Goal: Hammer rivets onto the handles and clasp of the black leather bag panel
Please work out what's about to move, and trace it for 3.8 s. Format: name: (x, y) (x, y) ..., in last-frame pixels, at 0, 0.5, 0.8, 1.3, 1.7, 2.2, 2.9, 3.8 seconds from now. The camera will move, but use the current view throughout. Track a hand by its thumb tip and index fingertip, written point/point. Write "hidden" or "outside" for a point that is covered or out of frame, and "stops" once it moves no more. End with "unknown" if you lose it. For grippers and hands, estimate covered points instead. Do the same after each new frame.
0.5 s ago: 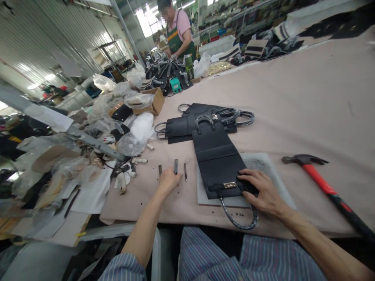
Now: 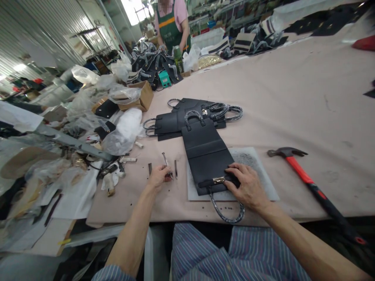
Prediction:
wide T-shaped metal punch: (166, 164) (186, 181) (186, 186) (186, 184) (188, 185) (189, 187) (193, 185) (197, 181)
left hand: (172, 167)/(171, 171) (195, 181)/(193, 178) (196, 185)/(194, 182) (195, 185)/(194, 182) (197, 186)/(196, 183) (197, 186)/(197, 184) (200, 186)/(201, 183) (201, 184)/(203, 181)
right hand: (226, 180)/(226, 171) (226, 179)/(226, 171) (226, 179)/(226, 170) (226, 179)/(226, 170) (226, 178)/(227, 170) (227, 179)/(227, 170) (227, 178)/(227, 170) (293, 175)/(298, 168)

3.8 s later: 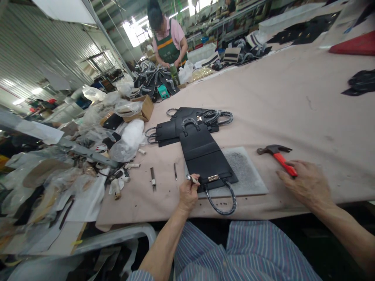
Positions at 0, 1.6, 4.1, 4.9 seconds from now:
red and black claw hammer: (295, 174) (283, 184) (294, 171) (294, 171)
left hand: (196, 182)/(198, 179) (196, 182)/(198, 179) (195, 175)/(195, 171) (193, 179)/(194, 176)
right hand: (278, 168)/(283, 163) (272, 173)/(276, 180) unknown

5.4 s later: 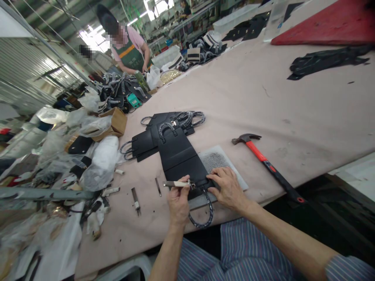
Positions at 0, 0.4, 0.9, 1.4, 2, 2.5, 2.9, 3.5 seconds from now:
wide T-shaped metal punch: (178, 184) (188, 183) (193, 184) (195, 183) (194, 187) (195, 185) (197, 183) (198, 182)
left hand: (186, 185)/(186, 181) (198, 182)/(197, 179) (201, 183)/(201, 179) stops

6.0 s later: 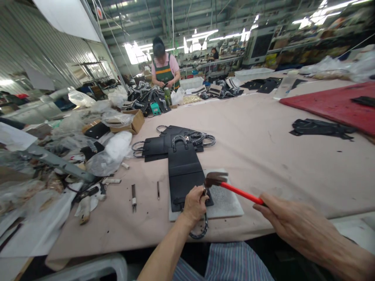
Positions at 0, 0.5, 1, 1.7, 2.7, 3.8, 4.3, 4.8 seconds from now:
red and black claw hammer: (258, 202) (258, 193) stops
wide T-shaped metal punch: (204, 192) (205, 190) (191, 174) (146, 185) stops
thin metal punch: (158, 190) (158, 190) (158, 190) (158, 190) (158, 190) (158, 190) (162, 183) (176, 187)
left hand: (205, 195)/(208, 194) (206, 195)/(208, 194) (197, 180)/(200, 180) (147, 191)/(146, 193) (178, 203)/(186, 201) (158, 190)/(159, 188) (161, 188)/(161, 190) (177, 186)/(175, 184)
right hand: (253, 205)/(266, 211) (248, 191)/(248, 189) (211, 198)/(204, 189) (209, 198)/(204, 189) (202, 198)/(199, 199) (209, 201)/(200, 193) stops

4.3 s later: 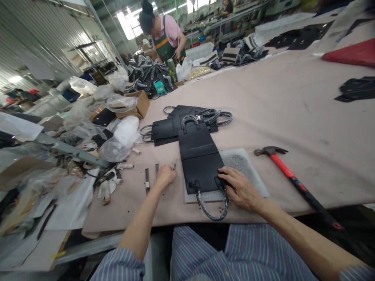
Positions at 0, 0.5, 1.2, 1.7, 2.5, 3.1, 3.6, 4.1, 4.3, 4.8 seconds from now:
narrow two-pronged punch with tape: (147, 180) (147, 180) (147, 180) (147, 176) (163, 169) (190, 176) (192, 178) (194, 184) (193, 185) (195, 178)
thin metal punch: (174, 168) (190, 172) (178, 170) stops
left hand: (174, 173)/(173, 174) (192, 171)/(189, 169) (167, 166)/(166, 165) (157, 176)/(154, 181) (168, 172)/(165, 169) (197, 179)/(197, 176) (199, 180)/(198, 178) (199, 185)/(200, 181) (198, 186)/(199, 182) (199, 181)/(202, 178)

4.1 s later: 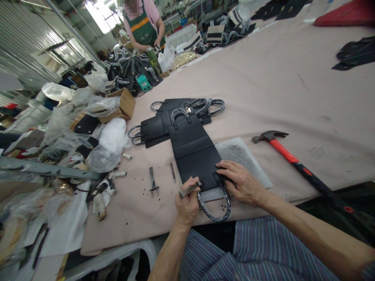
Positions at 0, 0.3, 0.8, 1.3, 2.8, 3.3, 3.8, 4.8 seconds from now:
red and black claw hammer: (295, 164) (295, 164) (295, 164) (295, 164) (258, 183) (264, 190) (270, 163) (284, 162)
narrow two-pronged punch with tape: (190, 189) (189, 189) (190, 182) (195, 178) (197, 179) (200, 182) (199, 179) (199, 191)
left hand: (196, 187)/(196, 183) (195, 188)/(195, 183) (196, 182)/(198, 179) (199, 180)/(203, 177) (202, 181)/(205, 180) (202, 181)/(206, 179) (201, 182)/(205, 179) (201, 186)/(204, 181)

